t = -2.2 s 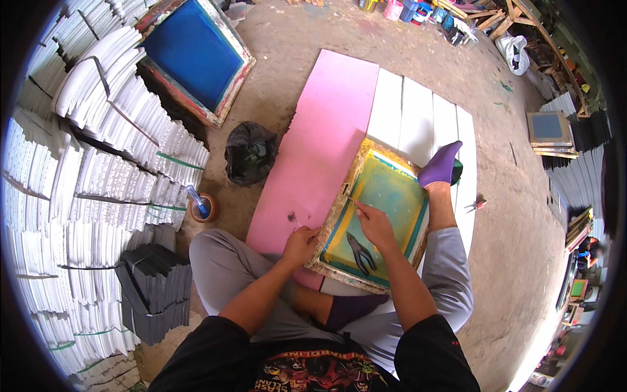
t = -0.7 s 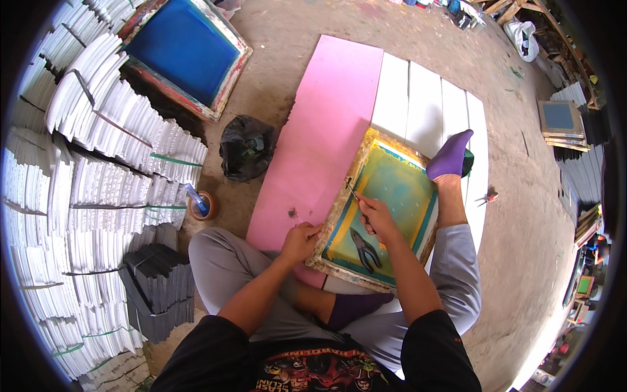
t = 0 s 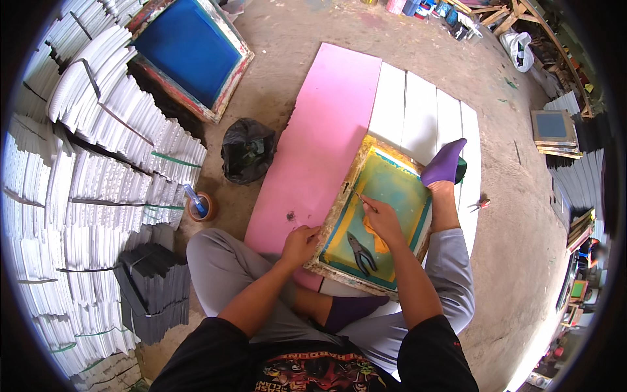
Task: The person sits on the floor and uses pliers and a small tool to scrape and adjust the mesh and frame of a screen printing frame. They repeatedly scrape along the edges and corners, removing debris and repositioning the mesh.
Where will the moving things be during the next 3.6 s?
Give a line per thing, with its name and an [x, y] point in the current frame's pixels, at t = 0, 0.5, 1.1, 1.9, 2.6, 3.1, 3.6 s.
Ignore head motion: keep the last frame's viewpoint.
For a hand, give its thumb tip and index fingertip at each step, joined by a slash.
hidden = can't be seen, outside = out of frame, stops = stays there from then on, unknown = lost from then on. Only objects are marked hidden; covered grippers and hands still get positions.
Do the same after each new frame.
left hand: [320, 236]/[321, 225] [318, 237]/[321, 228] [316, 236]/[319, 227] [319, 236]/[320, 226] [319, 236]/[321, 224] [324, 223]/[326, 215] [323, 222]/[323, 216]
right hand: [365, 204]/[364, 196] [362, 203]/[359, 196] [361, 202]/[359, 193] [359, 194]/[354, 188] [366, 198]/[365, 189] [360, 197]/[359, 189] [361, 198]/[358, 191]

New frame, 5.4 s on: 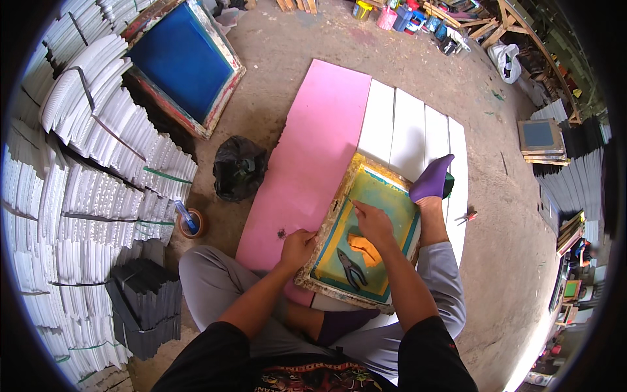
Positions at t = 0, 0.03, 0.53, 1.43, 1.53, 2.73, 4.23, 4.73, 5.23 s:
small red-handled screwdriver: [357, 207] [357, 206] [354, 209] [358, 207] [357, 206] [353, 201] [360, 201] [356, 194] [361, 201]

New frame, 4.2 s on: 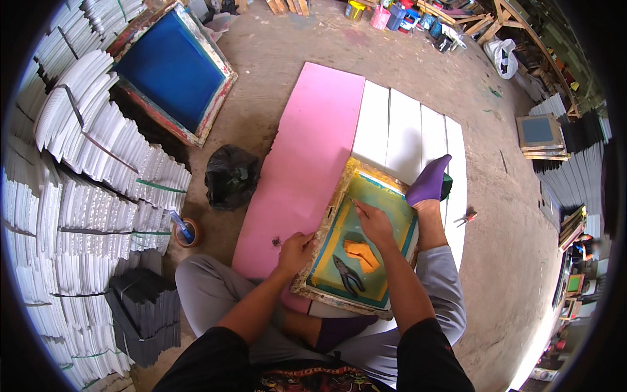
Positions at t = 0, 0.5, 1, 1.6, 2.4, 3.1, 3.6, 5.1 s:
small red-handled screwdriver: [357, 206] [352, 199] [357, 206] [356, 206] [352, 195] [356, 201] [357, 194] [361, 192]
right hand: [358, 209]/[357, 200] [354, 207]/[352, 199] [355, 206]/[353, 200] [357, 202]/[351, 200] [356, 204]/[355, 195] [356, 203]/[355, 191] [363, 201]/[359, 190] [363, 195]/[360, 187]

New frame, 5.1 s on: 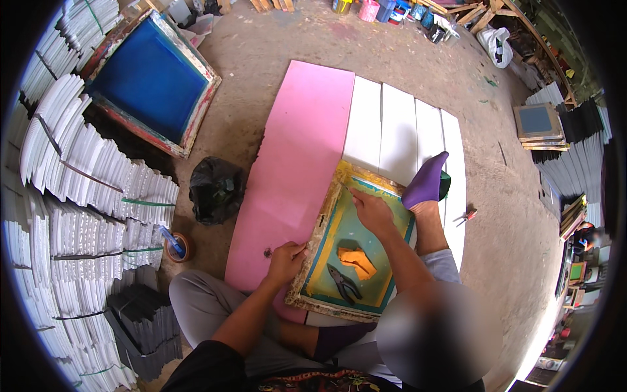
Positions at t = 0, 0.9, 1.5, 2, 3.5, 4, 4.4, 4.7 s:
small red-handled screwdriver: [354, 195] [312, 243] [351, 193] [350, 192] [359, 194] [356, 192] [351, 184] [352, 187]
left hand: [306, 252]/[307, 242] [284, 230]/[285, 235] [298, 244]/[297, 237] [309, 250]/[307, 241] stops
right hand: [356, 199]/[352, 190] [322, 250]/[315, 236] [353, 200]/[351, 190] [355, 201]/[352, 190] [357, 197]/[355, 187] [357, 193]/[356, 186] stops

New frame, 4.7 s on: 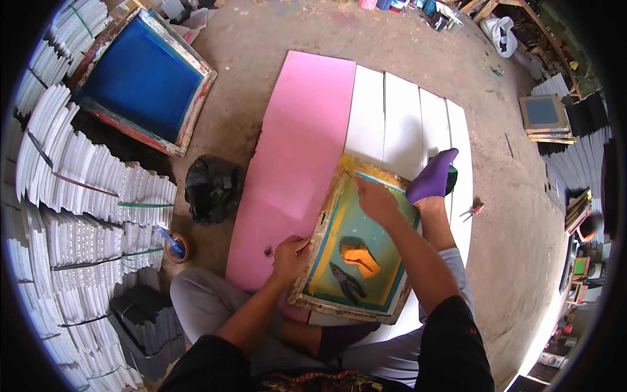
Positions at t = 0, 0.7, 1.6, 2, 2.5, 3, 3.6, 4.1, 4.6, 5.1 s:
wooden screen printing frame with yellow-green mesh: [360, 238] [360, 238] [360, 241] [367, 246] [370, 250] [367, 249] [366, 238] [367, 242] [365, 228] [365, 223]
small red-handled screwdriver: [357, 181] [359, 187] [359, 227] [354, 284] [345, 292] [375, 252] [385, 239] stops
left hand: [312, 246]/[311, 237] [310, 247]/[309, 238] [311, 243]/[309, 235] [311, 271]/[301, 258] [307, 276]/[303, 263] [296, 270]/[294, 256] [275, 262]/[270, 238] [306, 266]/[298, 253] [331, 290]/[316, 281] [302, 256]/[314, 241]
right hand: [361, 188]/[357, 176] [357, 184]/[351, 180] [358, 222]/[364, 210] [357, 249]/[363, 241] [352, 254]/[356, 249] [372, 237]/[377, 228] [394, 249]/[414, 237] [407, 256]/[419, 249] [410, 215]/[419, 201] [406, 220]/[417, 207]

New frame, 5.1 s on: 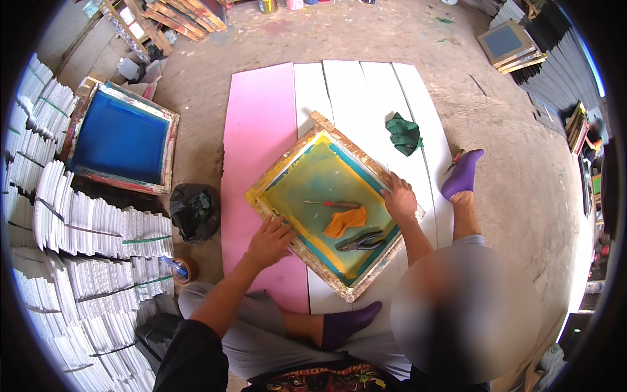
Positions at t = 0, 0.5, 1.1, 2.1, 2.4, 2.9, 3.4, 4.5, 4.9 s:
wooden screen printing frame with yellow-green mesh: [335, 204] [328, 204] [336, 190] [327, 176] [332, 174] [332, 171] [331, 174] [329, 178] [328, 179]
dark-handled pliers: [361, 241] [361, 241] [375, 200] [401, 216] [395, 245] [389, 242] [392, 247] [394, 247] [358, 255]
left hand: [290, 252]/[294, 235] [314, 266]/[309, 250] [333, 254]/[327, 240] [306, 233]/[301, 217] [304, 240]/[301, 216] [299, 238]/[301, 212] [302, 242]/[300, 216] unknown
right hand: [383, 191]/[390, 174] [372, 164]/[372, 150] [384, 204]/[373, 198] [396, 220]/[400, 218] [391, 248]/[394, 246] [388, 245]/[390, 243] [391, 251]/[396, 247] [388, 253]/[389, 251] [349, 265]/[351, 262]

